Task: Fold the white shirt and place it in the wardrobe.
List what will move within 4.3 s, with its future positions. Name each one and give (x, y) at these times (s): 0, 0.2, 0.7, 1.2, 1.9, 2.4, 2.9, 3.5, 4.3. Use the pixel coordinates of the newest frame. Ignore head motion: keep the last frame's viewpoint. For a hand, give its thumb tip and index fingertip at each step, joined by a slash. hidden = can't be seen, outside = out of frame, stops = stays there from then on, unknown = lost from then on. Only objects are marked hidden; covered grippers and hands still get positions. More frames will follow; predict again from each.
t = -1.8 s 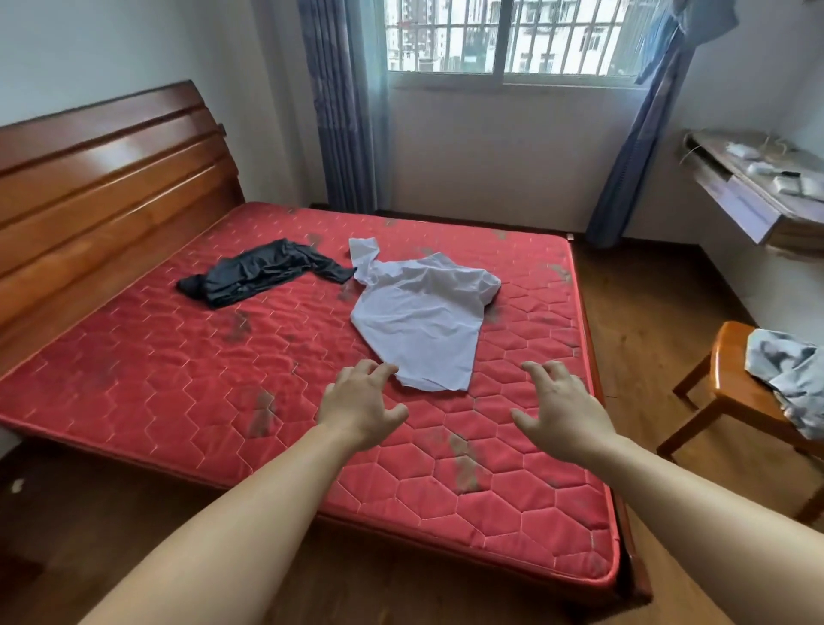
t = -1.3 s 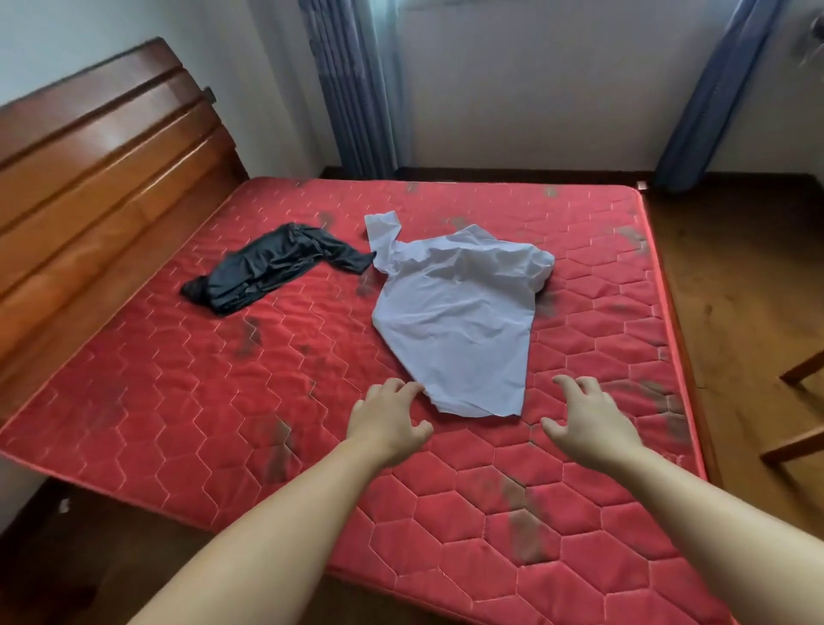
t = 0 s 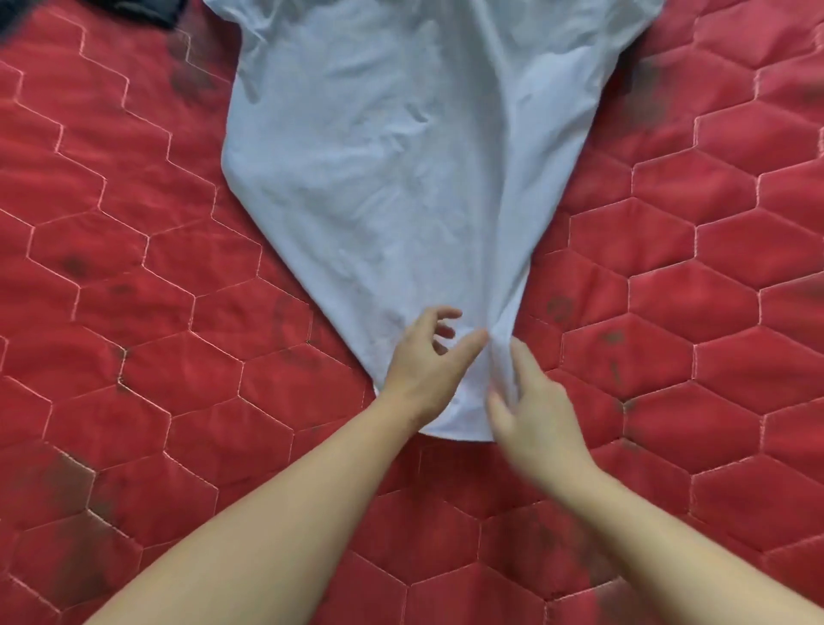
white button-up shirt: (412, 167) (409, 208) (440, 307) (473, 380) (443, 414) (446, 470) hidden hidden hidden
left hand: (487, 335)/(471, 316) (479, 366)/(454, 318) (528, 505)/(510, 506) (483, 449)/(485, 383) (592, 405)/(513, 372) (559, 417)/(579, 414) unknown
right hand: (493, 394)/(489, 341) (441, 512)/(414, 448) (523, 366)/(524, 354) (487, 582)/(504, 570) (540, 538)/(498, 474) (564, 505)/(561, 462) unknown

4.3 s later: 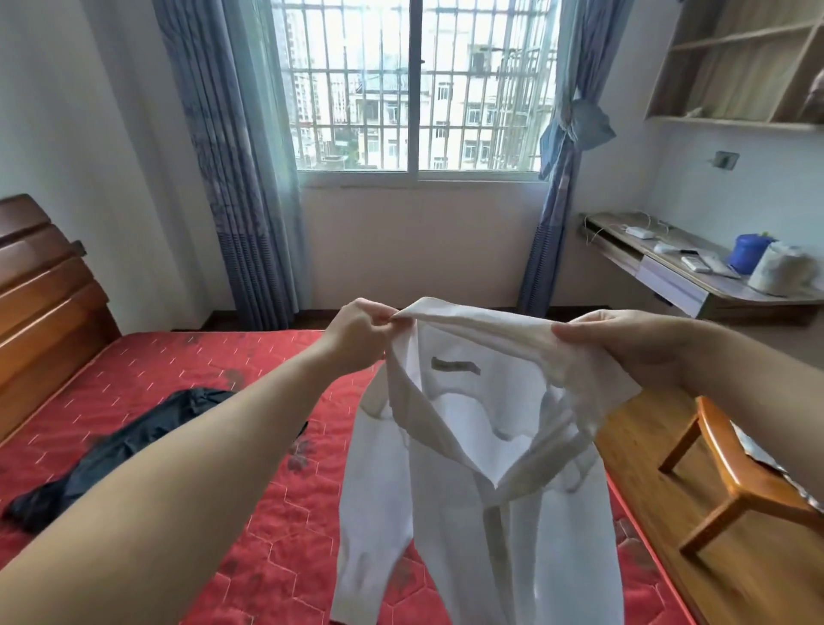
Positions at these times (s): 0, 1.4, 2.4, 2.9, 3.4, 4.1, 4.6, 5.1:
white button-up shirt: (489, 496) (469, 482) (542, 472) (484, 400) (464, 312) (451, 540) (458, 557) (446, 533)
left hand: (408, 317)/(397, 341) (462, 362)/(470, 373) (386, 389)/(415, 399) (390, 292)/(391, 291) (395, 302)/(399, 306) outside (446, 543)/(444, 521) (413, 510)/(400, 495)
right hand: (550, 333)/(543, 364) (509, 381)/(464, 347) (593, 422)/(595, 420) (533, 293)/(528, 297) (533, 299)/(523, 306) outside (480, 545)/(472, 524) (481, 507)/(484, 494)

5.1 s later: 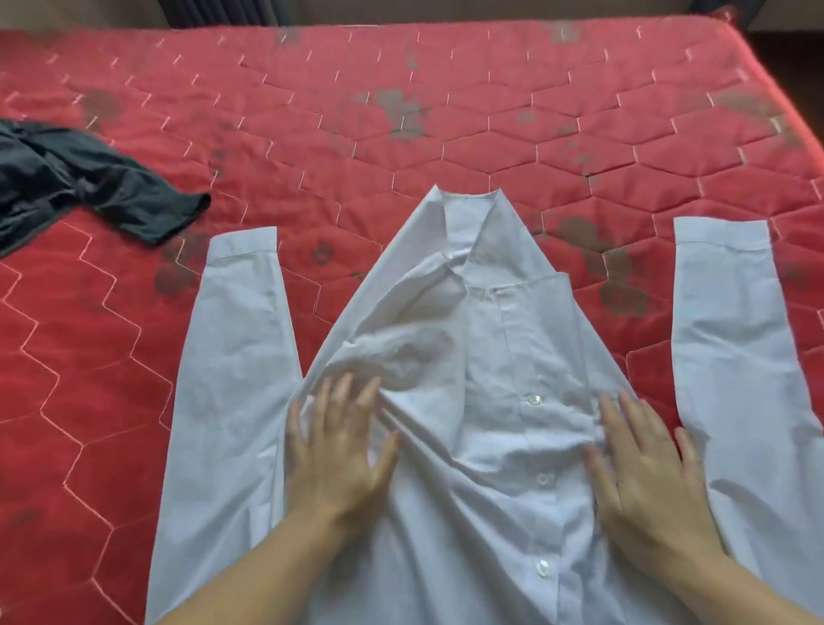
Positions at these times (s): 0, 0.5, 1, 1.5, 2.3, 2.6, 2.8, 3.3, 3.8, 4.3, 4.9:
white button-up shirt: (483, 490) (492, 446) (478, 429) (484, 427) (474, 394) (476, 391) (476, 391) (462, 386) (486, 408) (490, 419) (484, 424)
left hand: (401, 430)/(379, 378) (409, 355)/(377, 311) (409, 351)/(376, 311) (410, 353)/(377, 316) (387, 331)/(347, 313) (389, 332)/(347, 312) (389, 332)/(348, 311) (387, 333)/(352, 310) (395, 331)/(364, 310) (349, 327)/(324, 292) (312, 392)/(309, 341)
right hand: (591, 445)/(595, 399) (623, 316)/(640, 357) (526, 308)/(541, 322) (534, 280)/(550, 285) (553, 263)/(583, 255) (617, 212)/(611, 208) (405, 237)/(433, 252) (311, 226)/(337, 235) (360, 273)/(376, 276) (374, 213)/(374, 185) (344, 404)/(349, 353)

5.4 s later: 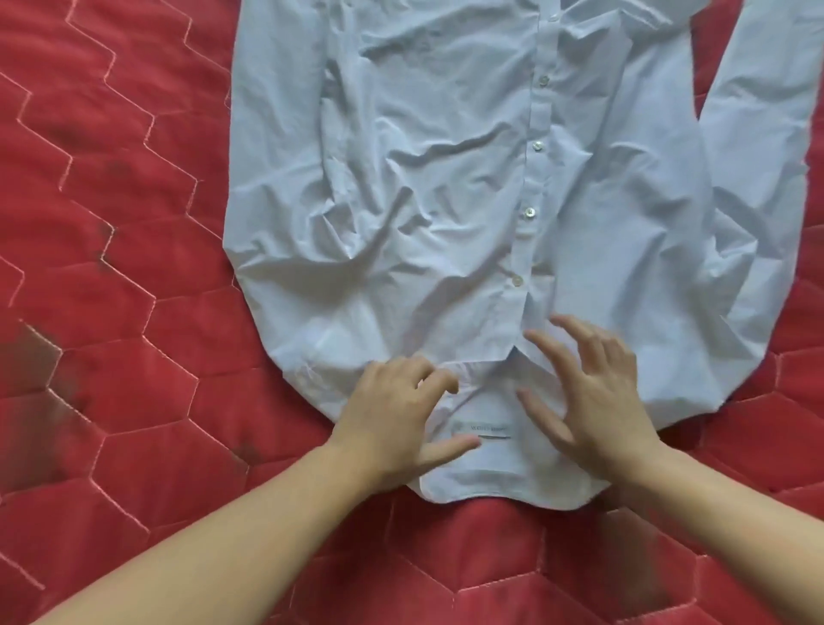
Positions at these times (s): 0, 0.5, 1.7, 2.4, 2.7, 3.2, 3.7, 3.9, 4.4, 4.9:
white button-up shirt: (515, 193) (503, 178) (455, 301) (468, 296) (474, 300) (472, 290) (466, 267) (469, 265) (477, 257) (492, 264)
left hand: (475, 434)/(448, 393) (417, 474)/(448, 436) (722, 496)/(748, 437) (762, 456)/(787, 480) (706, 415)/(686, 435) (582, 301)/(581, 301) (564, 225)/(555, 263) (563, 171)/(545, 213) (503, 116)/(510, 165) (586, 249)/(562, 255)
right hand: (520, 386)/(530, 334) (580, 515)/(547, 446) (736, 447)/(736, 446) (793, 252)/(779, 252) (589, 225)/(608, 228) (650, 195)/(652, 145) (583, 115)/(611, 88) (584, 83)/(586, 100) (564, 61)/(588, 13) (649, 297)/(640, 304)

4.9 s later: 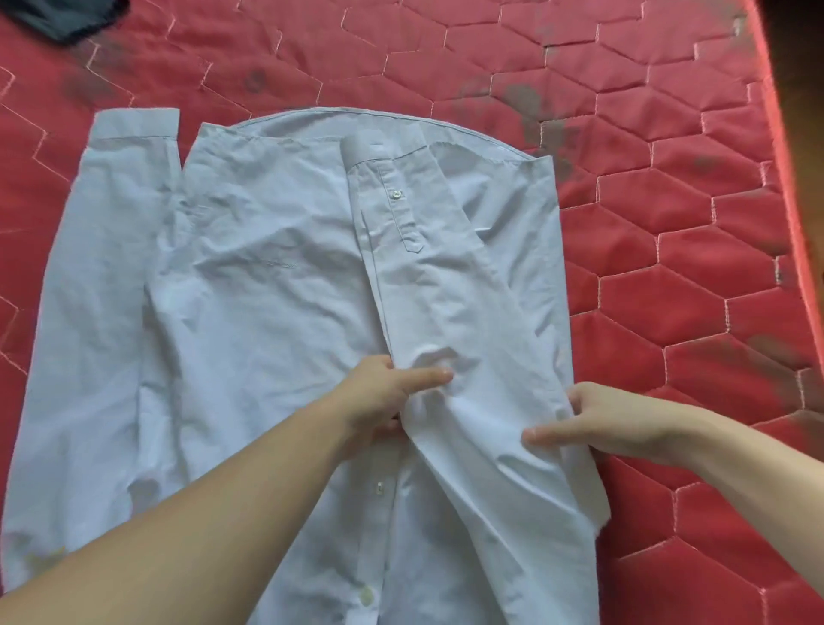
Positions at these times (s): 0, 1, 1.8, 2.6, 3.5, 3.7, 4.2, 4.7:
white button-up shirt: (354, 399) (322, 416) (253, 412) (332, 410) (336, 407) (356, 399) (327, 409) (299, 473)
left hand: (454, 382)/(440, 379) (85, 390)/(33, 363) (93, 481)/(46, 486) outside/(148, 572) (88, 524)/(111, 514) (100, 507)/(114, 507) (81, 501)/(75, 506) (95, 456)/(55, 489)
right hand: (519, 441)/(517, 442) (212, 449)/(201, 399) (54, 320)/(96, 318) (247, 303)/(281, 298) (289, 179)/(266, 183) (319, 265)/(316, 259) (245, 375)/(261, 396) outside

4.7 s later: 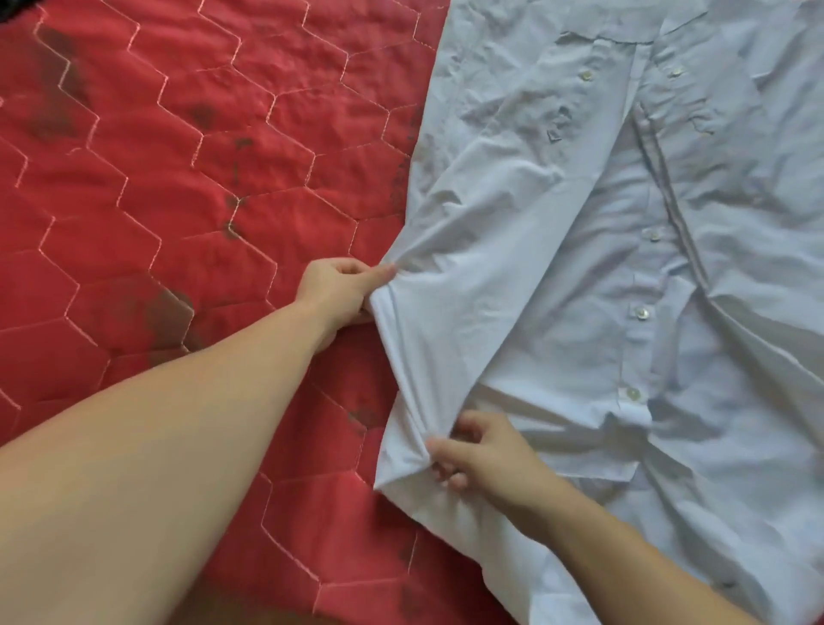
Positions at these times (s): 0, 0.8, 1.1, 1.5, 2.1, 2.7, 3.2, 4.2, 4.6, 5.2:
white button-up shirt: (618, 264) (646, 336) (651, 345) (616, 443) (571, 368) (571, 368) (571, 368) (578, 430) (585, 438) (563, 434)
left hand: (399, 266)/(380, 284) (522, 591)/(550, 528) (506, 608)/(547, 581) (513, 568)/(520, 540) (521, 526)/(525, 435) (567, 340)/(582, 279) (554, 198)/(585, 92) (491, 264)/(512, 260) (434, 424)/(473, 410) (411, 535)/(437, 527)
right hand: (427, 445)/(422, 449) outside/(748, 542) outside (777, 609)/(770, 615) (646, 551)/(661, 472) (690, 361)/(708, 316) (668, 214)/(700, 113) (770, 317)/(792, 319) outside/(818, 489) (755, 610)/(712, 586)

